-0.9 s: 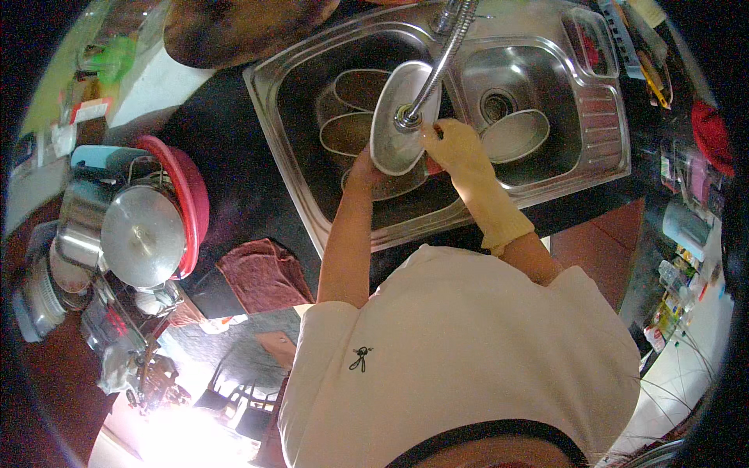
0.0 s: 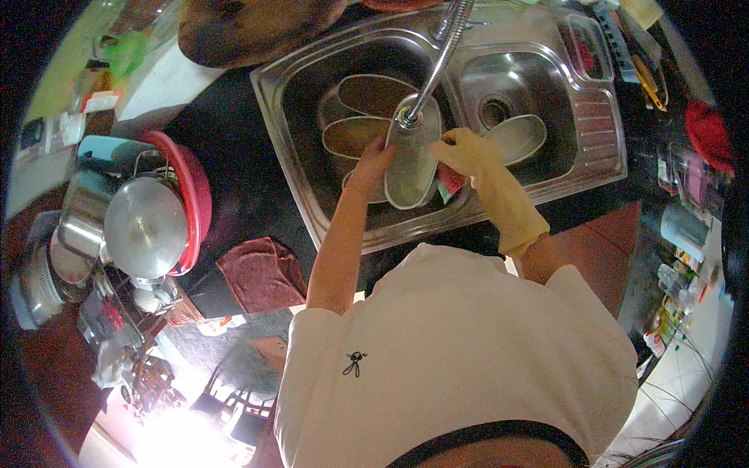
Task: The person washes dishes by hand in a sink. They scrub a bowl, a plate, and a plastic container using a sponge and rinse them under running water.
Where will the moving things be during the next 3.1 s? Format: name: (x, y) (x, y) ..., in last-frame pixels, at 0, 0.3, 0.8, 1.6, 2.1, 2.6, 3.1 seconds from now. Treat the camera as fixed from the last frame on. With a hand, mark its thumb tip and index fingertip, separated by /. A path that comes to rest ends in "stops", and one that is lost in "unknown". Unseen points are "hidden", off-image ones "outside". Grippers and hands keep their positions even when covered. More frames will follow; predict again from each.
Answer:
oval metal tin: (412, 152) (389, 169) (340, 167) (410, 187) (484, 100) (492, 97) (492, 97)
red and green sponge: (449, 180) (430, 186) (407, 197) hidden hidden hidden hidden
left hand: (401, 143)/(395, 128) (374, 173)/(376, 171) (339, 172)/(300, 143) (391, 166)/(382, 144) (471, 85)/(473, 75) (466, 156)/(464, 140) (340, 184)/(336, 173)
right hand: (434, 144)/(442, 154) (408, 154)/(412, 164) (385, 183)/(397, 181) (392, 193)/(396, 189) (404, 197)/(402, 192) (411, 183)/(410, 181) (411, 168)/(412, 163)

